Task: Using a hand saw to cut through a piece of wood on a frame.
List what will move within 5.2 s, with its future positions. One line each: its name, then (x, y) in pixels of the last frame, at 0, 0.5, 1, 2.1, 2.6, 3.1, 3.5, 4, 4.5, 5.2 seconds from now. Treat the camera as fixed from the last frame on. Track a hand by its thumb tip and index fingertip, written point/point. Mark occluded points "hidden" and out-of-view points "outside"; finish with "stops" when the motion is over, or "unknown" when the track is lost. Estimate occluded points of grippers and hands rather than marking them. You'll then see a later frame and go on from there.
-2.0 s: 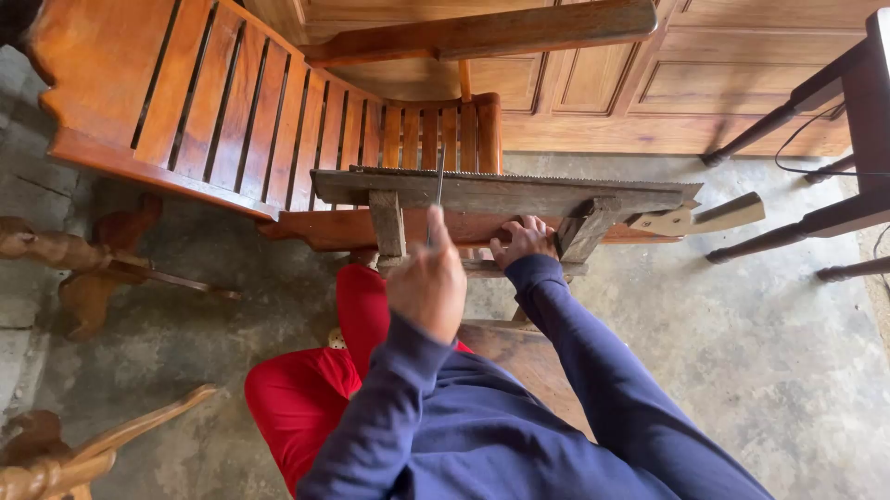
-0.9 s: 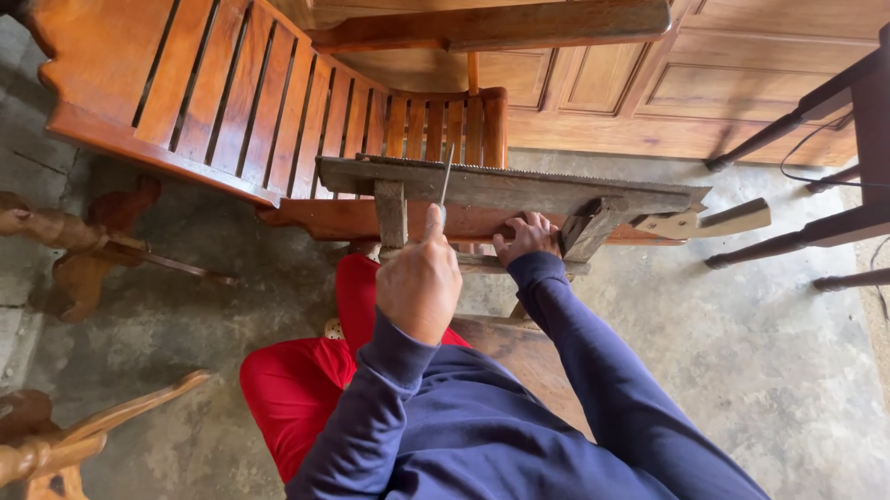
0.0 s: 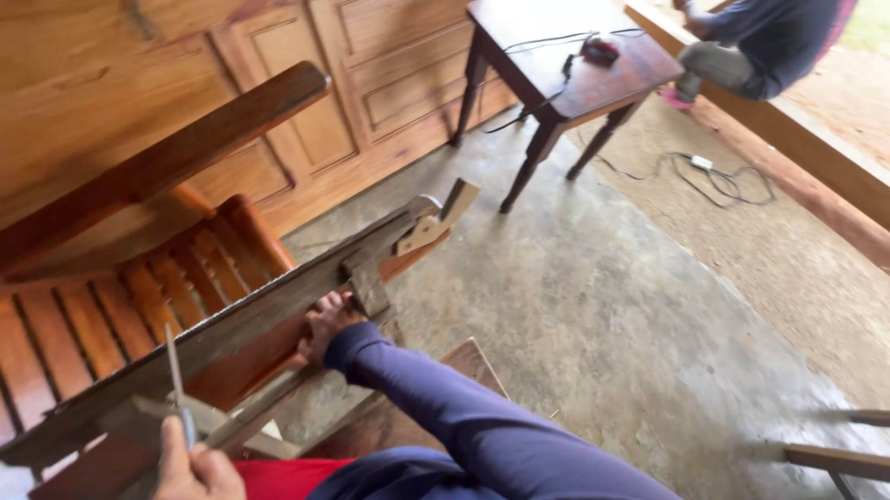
slim metal file with grey handle: (174, 387) (178, 386) (175, 380) (173, 390) (159, 406) (168, 407) (166, 352) (166, 387) (172, 370) (176, 398)

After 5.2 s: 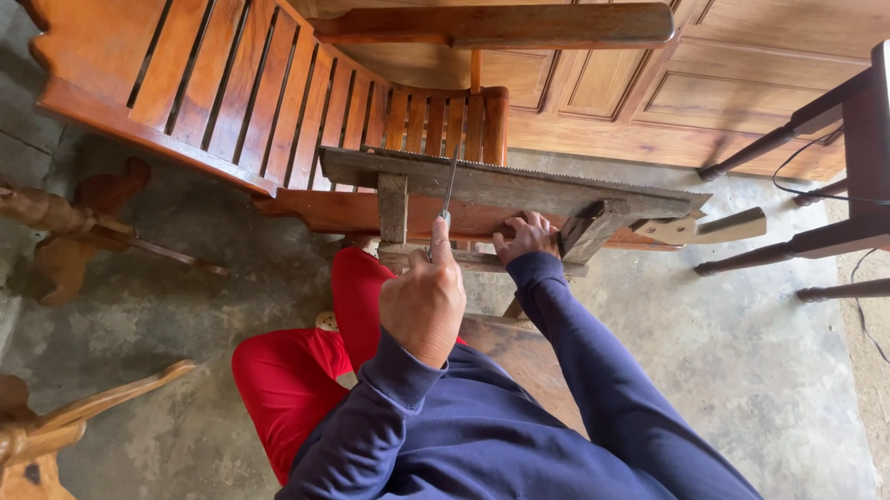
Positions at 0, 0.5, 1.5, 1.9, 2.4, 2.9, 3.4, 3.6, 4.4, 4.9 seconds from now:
slim metal file with grey handle: (448, 196) (450, 193) (435, 183) (438, 183) (431, 188) (434, 189) (436, 197) (442, 170) (444, 151) (442, 164)
left hand: (448, 262)/(439, 217) (455, 248)/(442, 208) (431, 234)/(420, 202) (434, 236)/(424, 203) (430, 244)/(420, 207) (432, 246)/(424, 209) (434, 255)/(426, 218) (440, 227)/(431, 195) (444, 207)/(433, 170) (444, 214)/(431, 177)

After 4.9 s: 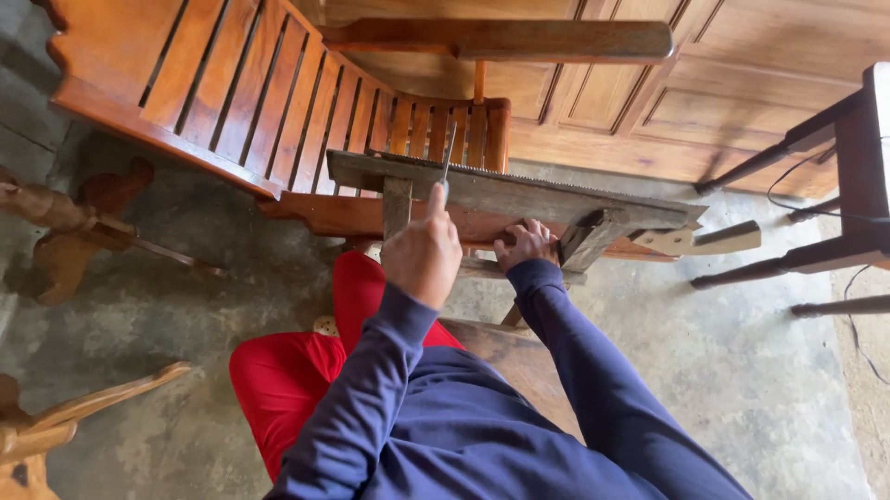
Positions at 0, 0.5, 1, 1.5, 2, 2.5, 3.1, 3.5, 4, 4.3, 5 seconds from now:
slim metal file with grey handle: (446, 165) (438, 207) (441, 190) (445, 151) (450, 151) (445, 188) (436, 196) (445, 188) (452, 185) (451, 186) (437, 183)
left hand: (447, 215)/(435, 178) (437, 273)/(426, 223) (447, 254)/(434, 206) (452, 200)/(436, 161) (453, 214)/(436, 166) (463, 249)/(439, 198) (461, 255)/(433, 206) (460, 258)/(439, 205) (459, 251)/(444, 200) (458, 249)/(440, 201) (446, 245)/(430, 209)

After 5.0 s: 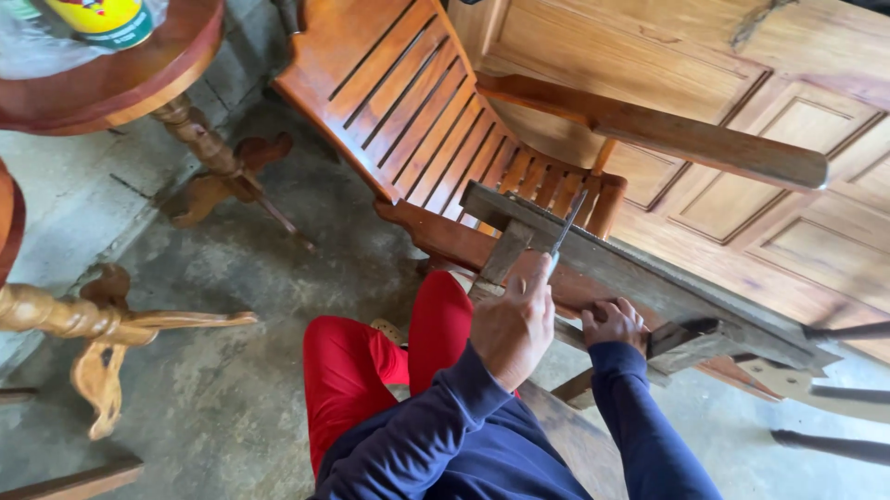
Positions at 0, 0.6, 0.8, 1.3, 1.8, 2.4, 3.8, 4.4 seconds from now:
slim metal file with grey handle: (562, 235) (559, 243) (559, 244) (559, 252) (559, 256) (559, 255) (562, 244) (553, 243)
left hand: (551, 294)/(547, 256) (548, 301)/(545, 258) (548, 303)/(545, 258) (547, 314)/(545, 267) (553, 318)/(545, 270) (551, 310)/(545, 273) (550, 304)/(546, 260) (538, 288)/(536, 254)

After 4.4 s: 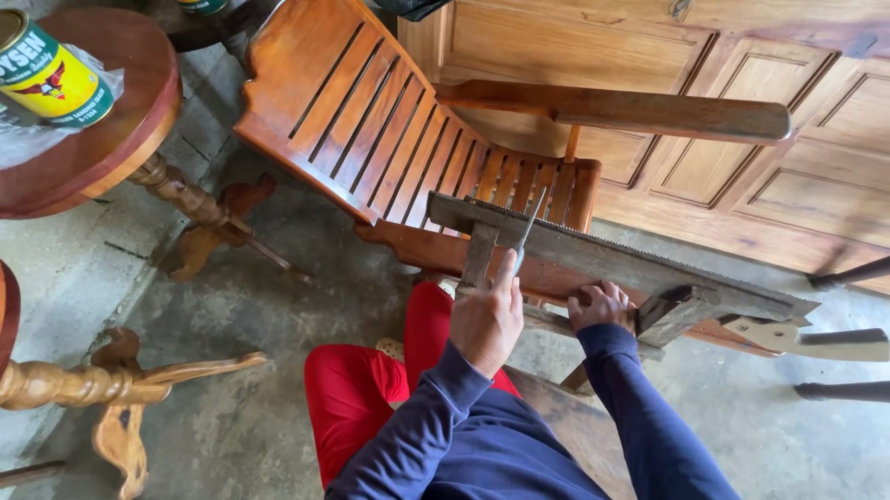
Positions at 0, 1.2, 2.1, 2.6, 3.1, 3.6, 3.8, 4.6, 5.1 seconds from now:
slim metal file with grey handle: (524, 237) (523, 245) (523, 244) (525, 253) (538, 221) (540, 224) (532, 238) (529, 247) (527, 248)
left hand: (516, 282)/(510, 250) (511, 296)/(506, 263) (511, 301)/(506, 265) (515, 312)/(509, 270) (530, 271)/(524, 238) (529, 282)/(521, 242) (524, 296)/(517, 254) (518, 305)/(513, 259) (517, 310)/(513, 261)

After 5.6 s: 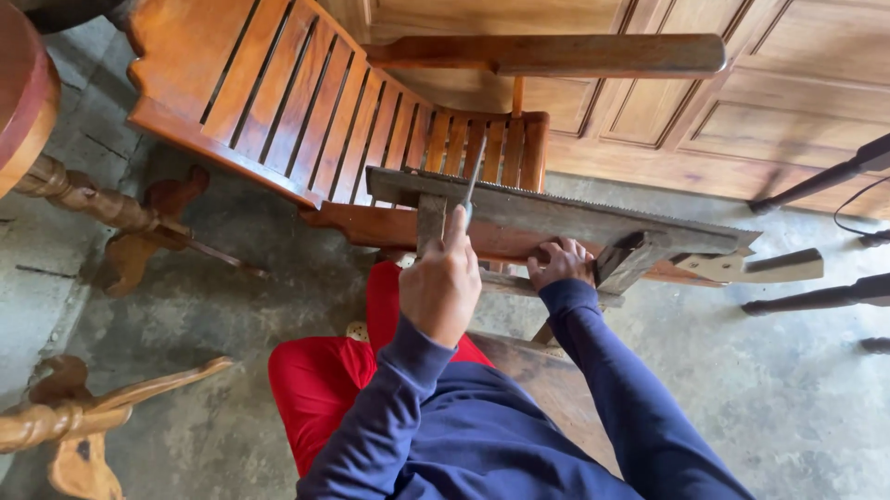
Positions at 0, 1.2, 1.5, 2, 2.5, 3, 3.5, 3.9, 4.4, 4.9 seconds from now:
slim metal file with grey handle: (471, 186) (472, 225) (485, 169) (477, 196) (479, 194) (474, 201) (472, 205) (469, 226) (479, 194) (480, 186)
left hand: (466, 241)/(456, 204) (467, 295)/(461, 246) (481, 223)/(473, 183) (476, 252)/(467, 212) (479, 253)/(467, 212) (476, 258)/(466, 216) (465, 260)/(457, 223) (467, 283)/(457, 242) (474, 246)/(467, 206) (475, 234)/(469, 199)

